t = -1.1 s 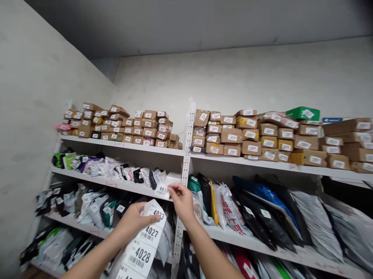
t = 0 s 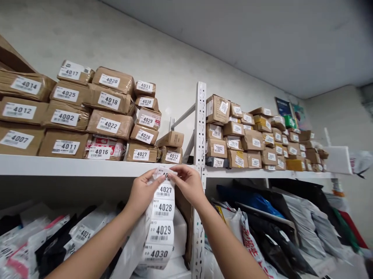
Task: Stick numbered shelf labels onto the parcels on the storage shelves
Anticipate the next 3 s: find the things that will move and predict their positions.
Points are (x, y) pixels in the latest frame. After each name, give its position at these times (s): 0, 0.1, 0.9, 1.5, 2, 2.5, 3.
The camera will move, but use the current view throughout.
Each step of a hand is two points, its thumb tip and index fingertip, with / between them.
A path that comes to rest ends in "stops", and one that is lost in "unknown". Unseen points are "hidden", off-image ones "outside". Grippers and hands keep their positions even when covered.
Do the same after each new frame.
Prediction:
strip of numbered labels: (161, 217) (167, 217) (162, 231) (161, 217) (157, 234) (162, 231) (146, 246)
long narrow cardboard box: (171, 139) (171, 139) (171, 140) (175, 137) (184, 155) (184, 157) (180, 145)
left hand: (167, 175)/(165, 176) (168, 168)/(161, 177) (161, 187)/(149, 200) (173, 159)/(166, 149) (195, 185)/(172, 155) (195, 188)/(172, 156) (183, 182)/(164, 158)
right hand: (169, 174)/(170, 172) (171, 168)/(172, 169) (164, 140)/(181, 126) (173, 141)/(183, 128) (190, 184)/(201, 174) (192, 186)/(201, 179) (178, 156)/(198, 144)

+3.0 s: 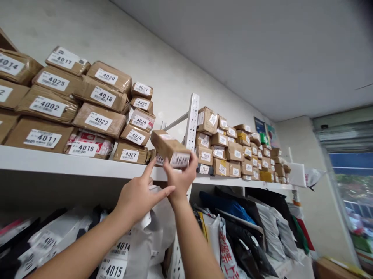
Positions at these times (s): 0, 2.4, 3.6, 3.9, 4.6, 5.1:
strip of numbered labels: (125, 252) (182, 270) outside outside outside outside
long narrow cardboard box: (171, 150) (165, 143) stops
long white plastic mailer: hidden (75, 257) (90, 238) (90, 242) (94, 219) (94, 219)
black plastic mailer: hidden (101, 249) (104, 229) (105, 225) (96, 223) (96, 223)
left hand: (170, 185)/(153, 161) (84, 241)/(109, 235) (68, 260)/(71, 264) (65, 264)/(68, 266) (85, 256)/(82, 261) (87, 243)/(85, 250)
right hand: (168, 160)/(188, 150) (185, 252)/(190, 240) outside/(102, 251) (73, 275)/(100, 253) (84, 257)/(85, 259) (87, 256)/(86, 260)

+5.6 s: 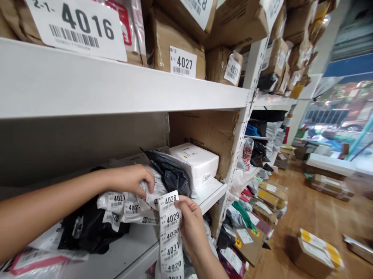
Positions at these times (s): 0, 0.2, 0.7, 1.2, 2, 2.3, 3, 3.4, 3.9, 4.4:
strip of numbered labels: (171, 236) (171, 237) (171, 239) (173, 241) (165, 251) (163, 254) (166, 249) (169, 248) (176, 242) (179, 244)
long white plastic mailer: (153, 188) (154, 189) (152, 194) (152, 196) (156, 194) (159, 193) (159, 191) (160, 194) (158, 188) (158, 188)
black plastic mailer: (171, 173) (171, 173) (171, 173) (171, 173) (171, 173) (176, 177) (181, 175) (181, 174) (179, 173) (178, 176)
left hand: (144, 196)/(152, 196) (145, 196)/(151, 197) (154, 194)/(152, 196) (158, 189)/(156, 193) (146, 196)/(153, 186) (145, 199)/(153, 195) (142, 201)/(149, 200) (141, 202)/(153, 201) (146, 203)/(154, 202) (146, 207)/(154, 203)
right hand: (174, 200)/(174, 202) (174, 200)/(173, 201) (173, 201)/(172, 202) (177, 203)/(176, 205) (171, 231)/(174, 233) (169, 232)/(171, 235) (173, 230)/(173, 233) (174, 229)/(173, 231) (180, 207)/(178, 215) (183, 209)/(182, 217)

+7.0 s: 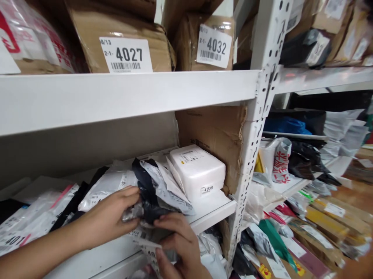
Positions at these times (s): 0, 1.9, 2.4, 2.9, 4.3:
strip of numbered labels: (152, 252) (171, 240) (168, 236) (166, 232) (153, 262)
black plastic mailer: (149, 194) (150, 198) (149, 199) (147, 200) (132, 180)
light grey plastic mailer: (169, 188) (169, 177) (168, 180) (167, 183) (163, 183)
left hand: (135, 212)/(135, 212) (133, 223)/(142, 197) unknown
right hand: (161, 246)/(160, 247) (172, 235)/(171, 237) unknown

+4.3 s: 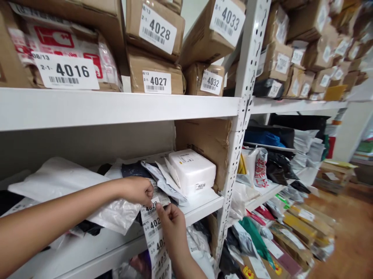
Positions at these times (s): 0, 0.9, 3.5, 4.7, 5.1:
strip of numbered labels: (156, 240) (192, 273) outside outside (204, 275)
long white plastic mailer: (79, 192) (79, 192) (160, 215) (128, 217) (99, 210)
black plastic mailer: (139, 174) (150, 192) hidden (161, 202) (141, 192)
left hand: (149, 206)/(146, 204) (168, 210)/(150, 211) (166, 267)/(163, 245) (150, 278)/outside (99, 247)/(90, 223)
right hand: (157, 205)/(165, 220) (203, 230)/(200, 228) (195, 274)/(182, 269) outside (151, 219)/(152, 207)

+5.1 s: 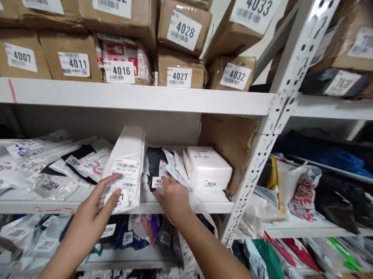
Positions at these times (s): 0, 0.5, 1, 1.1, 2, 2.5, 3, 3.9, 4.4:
strip of numbered labels: (189, 252) (177, 219) (169, 212) (168, 213) (171, 195) (171, 189) (168, 193) (159, 198) (164, 203)
long white plastic mailer: (126, 169) (154, 166) (145, 174) stops
black plastic mailer: (156, 169) (172, 163) (164, 165) (164, 166) (161, 150) stops
light grey plastic mailer: (174, 168) (174, 168) (174, 168) (174, 168) (171, 160) (169, 161) (167, 156) (167, 156) (170, 167)
left hand: (121, 189)/(120, 175) (151, 168)/(150, 158) (156, 159)/(160, 162) (158, 153)/(161, 155) (156, 174)/(164, 183) (167, 175)/(170, 172) (173, 170)/(168, 173) (168, 178)/(168, 176) (172, 171)/(171, 169)
right hand: (159, 192)/(162, 183) (182, 174)/(179, 180) (168, 183)/(166, 178) (166, 186)/(166, 177) (176, 179)/(177, 175) (177, 173)/(179, 175) (174, 186)/(179, 183) (167, 176)/(174, 177) (171, 181)/(173, 195)

